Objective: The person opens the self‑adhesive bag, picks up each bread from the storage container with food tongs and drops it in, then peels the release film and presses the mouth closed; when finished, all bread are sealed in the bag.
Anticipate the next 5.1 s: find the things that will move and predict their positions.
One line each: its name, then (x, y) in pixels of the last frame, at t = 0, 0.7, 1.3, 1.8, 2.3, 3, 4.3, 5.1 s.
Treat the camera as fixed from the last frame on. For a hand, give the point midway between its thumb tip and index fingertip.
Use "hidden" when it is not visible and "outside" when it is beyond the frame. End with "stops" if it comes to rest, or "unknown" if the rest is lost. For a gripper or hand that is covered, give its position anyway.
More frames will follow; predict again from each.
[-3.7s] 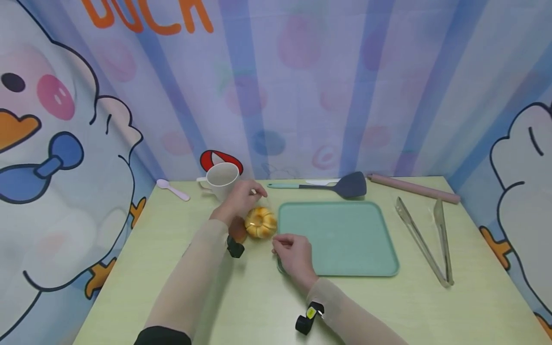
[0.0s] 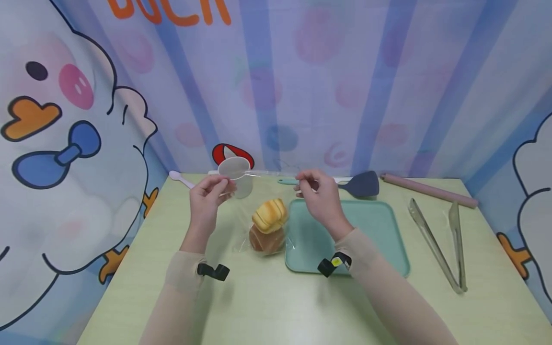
left hand: (231, 178) (229, 178) (226, 177) (222, 176) (226, 177) (244, 181) (255, 189) (256, 186)
right hand: (296, 179) (298, 177) (297, 176) (297, 173) (297, 173) (249, 187) (260, 189) (255, 186)

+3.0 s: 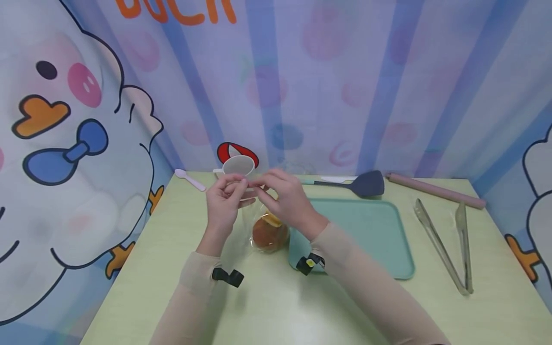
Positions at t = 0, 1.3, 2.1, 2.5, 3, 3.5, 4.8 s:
left hand: (249, 179) (259, 187) (260, 184) (261, 186) (260, 187) (259, 185) (263, 188)

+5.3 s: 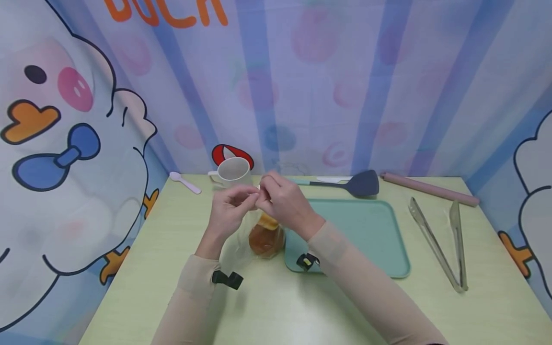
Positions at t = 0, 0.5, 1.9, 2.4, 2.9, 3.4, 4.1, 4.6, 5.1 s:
clear plastic bag with two breads: (265, 228) (265, 228) (263, 224) (259, 226) (255, 229) stops
thin clear release film strip: hidden hidden (296, 179) (333, 179) (381, 176) (369, 193) (378, 212) (373, 217) hidden
left hand: (259, 192) (258, 191) (226, 183) (221, 182) stops
right hand: (265, 190) (265, 190) (314, 171) (351, 164) (383, 165) (369, 187) (371, 208) (365, 211) (364, 196)

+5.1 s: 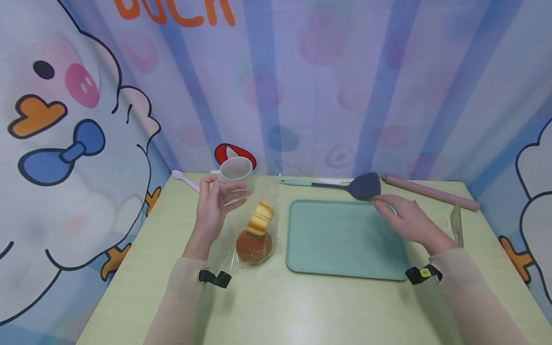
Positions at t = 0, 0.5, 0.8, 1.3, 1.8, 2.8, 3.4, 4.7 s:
clear plastic bag with two breads: (255, 226) (255, 226) (255, 226) (256, 227) (257, 228) (259, 227) (263, 227) (268, 219)
left hand: (223, 180) (223, 182) (225, 182) (224, 182) (229, 182) (220, 181) (234, 186) (231, 185)
right hand: (366, 198) (369, 199) (367, 199) (369, 203) (327, 198) (287, 186) (290, 185) (298, 181)

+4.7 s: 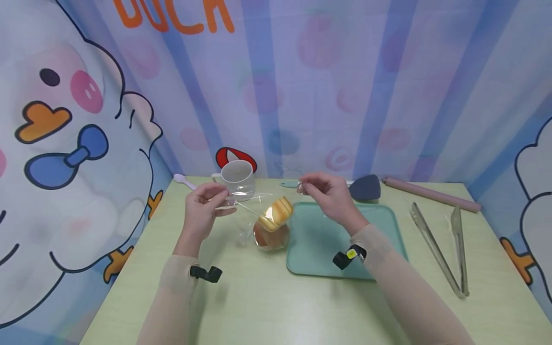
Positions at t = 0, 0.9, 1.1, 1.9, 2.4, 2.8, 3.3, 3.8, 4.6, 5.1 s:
clear plastic bag with two breads: (268, 221) (272, 218) (272, 219) (268, 219) (257, 226) (260, 229) (262, 227) (265, 234) (260, 234) (260, 231)
left hand: (231, 187) (230, 188) (236, 189) (235, 183) (247, 186) (248, 187) (235, 183) (236, 187) (238, 191) (239, 200)
right hand: (298, 183) (301, 188) (302, 189) (297, 189) (269, 197) (265, 210) (284, 203) (287, 197) (287, 200) (294, 201)

